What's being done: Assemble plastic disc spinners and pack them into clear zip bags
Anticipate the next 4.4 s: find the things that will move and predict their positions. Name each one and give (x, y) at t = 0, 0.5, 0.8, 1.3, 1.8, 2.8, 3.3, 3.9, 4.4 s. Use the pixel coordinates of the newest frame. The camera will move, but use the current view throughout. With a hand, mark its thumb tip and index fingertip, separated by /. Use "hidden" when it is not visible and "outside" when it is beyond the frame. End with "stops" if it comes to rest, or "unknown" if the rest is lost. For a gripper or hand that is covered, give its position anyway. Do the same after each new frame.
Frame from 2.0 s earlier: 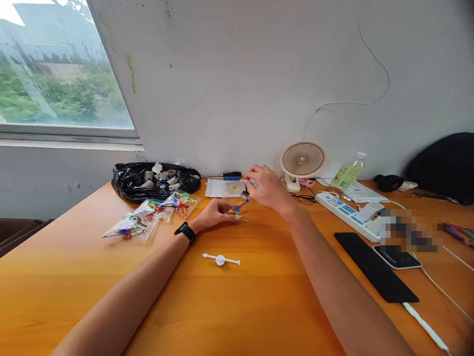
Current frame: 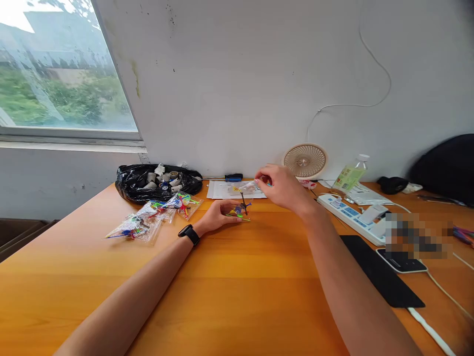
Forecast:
white plastic arrow spinner: (252, 185) (246, 185) (244, 187) (235, 206) hidden hidden hidden hidden hidden
clear zip bag of colorful spinners: (238, 206) (239, 207) (239, 208) (240, 208) (236, 214) (228, 200) (233, 198) (233, 194) (231, 190)
left hand: (242, 221)/(242, 206) (245, 223)/(246, 206) (245, 223)/(245, 206) (244, 210)/(245, 203) (237, 200)/(236, 195) (230, 170)/(225, 182) (228, 183)/(226, 177) (217, 172)/(222, 169) (222, 169)/(221, 166)
right hand: (257, 179)/(255, 184) (246, 179)/(238, 179) (245, 179)/(239, 176) (242, 176)/(238, 176) (245, 196)/(243, 183) (243, 174)/(239, 177) (241, 175)/(242, 176) (253, 170)/(251, 169) (247, 167)/(250, 166)

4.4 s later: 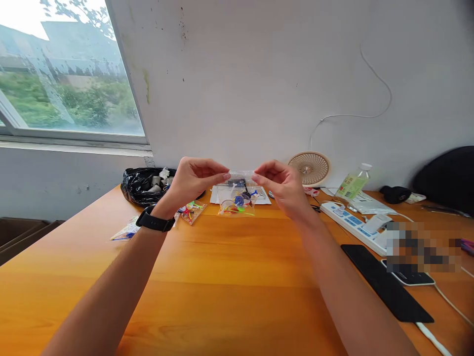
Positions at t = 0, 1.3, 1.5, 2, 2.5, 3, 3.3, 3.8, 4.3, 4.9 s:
clear zip bag of colorful spinners: (238, 196) (237, 199) (234, 206) (237, 210) (233, 208) (231, 201) (235, 198) (232, 199) (235, 192) (235, 197)
left hand: (231, 176)/(229, 173) (233, 181)/(231, 181) (236, 186)/(233, 187) (242, 194)/(239, 196) (230, 187)/(229, 185) (229, 176)/(228, 176) (231, 181)/(229, 175) (227, 177)/(228, 177) (230, 178)/(228, 176) (233, 180)/(230, 173)
right hand: (254, 175)/(257, 173) (250, 181)/(250, 174) (245, 186)/(246, 187) (240, 193)/(242, 195) (249, 186)/(245, 183) (253, 181)/(248, 178) (250, 177)/(248, 170) (255, 179)/(253, 179) (252, 176)/(252, 176) (251, 180)/(253, 175)

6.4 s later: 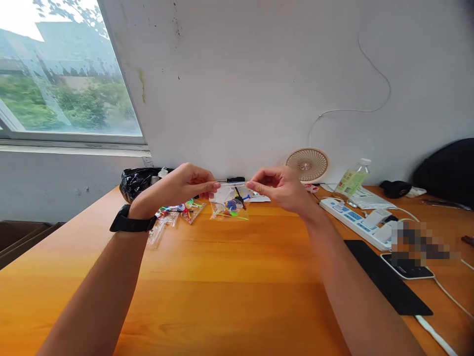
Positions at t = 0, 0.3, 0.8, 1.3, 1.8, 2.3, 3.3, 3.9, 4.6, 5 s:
clear zip bag of colorful spinners: (230, 202) (233, 199) (232, 199) (229, 200) (228, 207) (203, 204) (169, 205) (157, 209) stops
left hand: (223, 188)/(213, 197) (224, 192)/(220, 191) (222, 184)/(218, 186) (221, 187)/(220, 185) (233, 190)/(228, 197) (209, 194)/(206, 196) (191, 184)/(187, 185) (242, 255)/(243, 230) (274, 308)/(275, 268) (263, 279)/(271, 248)
right hand: (246, 185)/(253, 190) (248, 185)/(257, 190) (262, 181)/(251, 179) (257, 182)/(252, 177) (239, 187)/(238, 186) (244, 184)/(249, 193) (249, 216)/(248, 211) (242, 241)/(245, 224) unknown

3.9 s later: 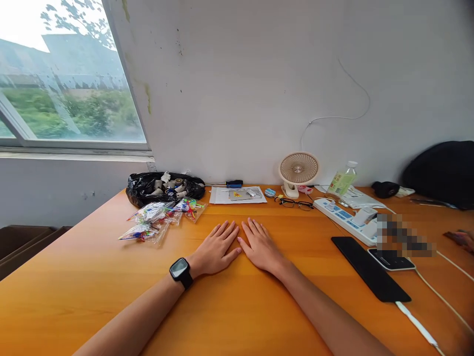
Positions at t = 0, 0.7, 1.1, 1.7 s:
left hand: (239, 251)/(241, 228) (266, 294)/(269, 261) (257, 269)/(264, 243) (241, 235)/(241, 209)

